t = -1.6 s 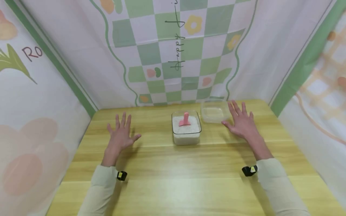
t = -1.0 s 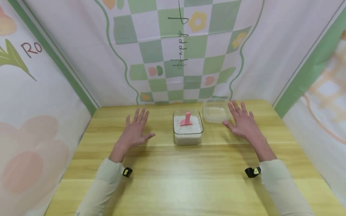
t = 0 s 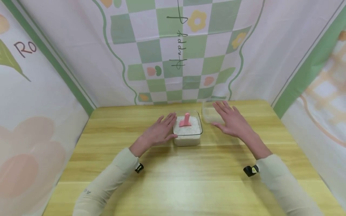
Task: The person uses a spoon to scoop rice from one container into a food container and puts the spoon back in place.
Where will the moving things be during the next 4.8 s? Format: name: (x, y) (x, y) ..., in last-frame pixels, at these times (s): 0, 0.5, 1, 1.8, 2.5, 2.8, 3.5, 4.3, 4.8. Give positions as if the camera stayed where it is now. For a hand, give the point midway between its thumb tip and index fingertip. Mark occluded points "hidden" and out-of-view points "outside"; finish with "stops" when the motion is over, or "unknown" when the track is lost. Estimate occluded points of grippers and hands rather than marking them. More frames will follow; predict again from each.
pink plastic scoop: (186, 121) (186, 121) (185, 123) (190, 114) (192, 117) (193, 120) (192, 122) (202, 113) (218, 107)
right hand: (221, 113) (197, 115) (193, 121) (205, 113) (210, 115) (210, 118) (211, 125) (221, 120) (236, 116)

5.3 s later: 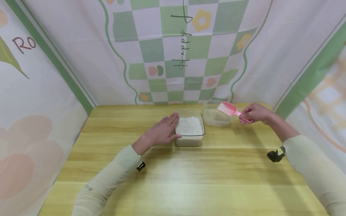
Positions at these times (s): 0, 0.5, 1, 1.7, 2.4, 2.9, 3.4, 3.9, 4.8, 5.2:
pink plastic scoop: (231, 110) (230, 111) (230, 111) (230, 112) (227, 112) (226, 111) (211, 108) (199, 117) (194, 125) (197, 123)
right hand: (246, 118) (245, 119) (247, 118) (247, 117) (245, 117) (246, 116) (233, 113) (219, 116) (212, 128) (215, 128)

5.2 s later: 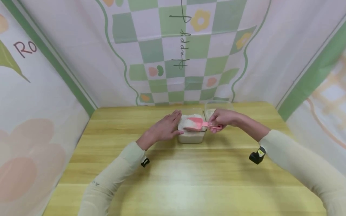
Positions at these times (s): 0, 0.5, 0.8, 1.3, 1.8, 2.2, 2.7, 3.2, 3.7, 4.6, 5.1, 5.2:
pink plastic scoop: (198, 123) (202, 120) (205, 117) (219, 112) (232, 111) (233, 110) (232, 110) (232, 110) (232, 110) stops
right hand: (217, 128) (220, 126) (223, 124) (237, 120) (248, 118) (248, 117) stops

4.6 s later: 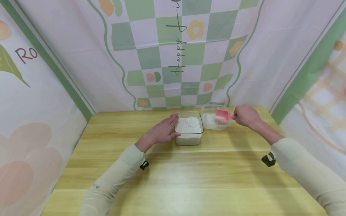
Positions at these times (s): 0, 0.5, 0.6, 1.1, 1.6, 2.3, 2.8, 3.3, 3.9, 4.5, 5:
pink plastic scoop: (224, 115) (225, 114) (224, 114) (220, 117) (217, 118) (203, 117) (195, 115) (191, 120) (189, 126) (194, 124) (198, 121)
right hand: (242, 119) (243, 119) (243, 119) (237, 123) (234, 123) (224, 122) (215, 118) (210, 121) (205, 129) (212, 128) (216, 128)

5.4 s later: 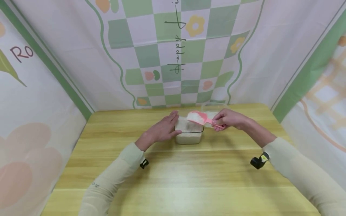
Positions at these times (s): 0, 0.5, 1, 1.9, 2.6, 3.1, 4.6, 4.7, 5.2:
pink plastic scoop: (202, 118) (209, 115) (217, 114) (224, 113) stops
right hand: (220, 125) (227, 122) (235, 122) (239, 119) (241, 119) (243, 119) stops

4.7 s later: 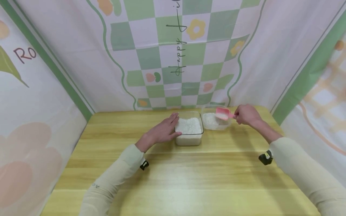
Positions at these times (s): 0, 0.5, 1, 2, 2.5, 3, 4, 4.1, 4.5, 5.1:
pink plastic scoop: (225, 114) (225, 114) (225, 114) (224, 111) (210, 111) (197, 115) (195, 124) (195, 125) (193, 127) (195, 125)
right hand: (242, 119) (242, 118) (243, 118) (243, 115) (230, 116) (218, 116) (212, 121) (212, 123) (210, 129) (213, 129)

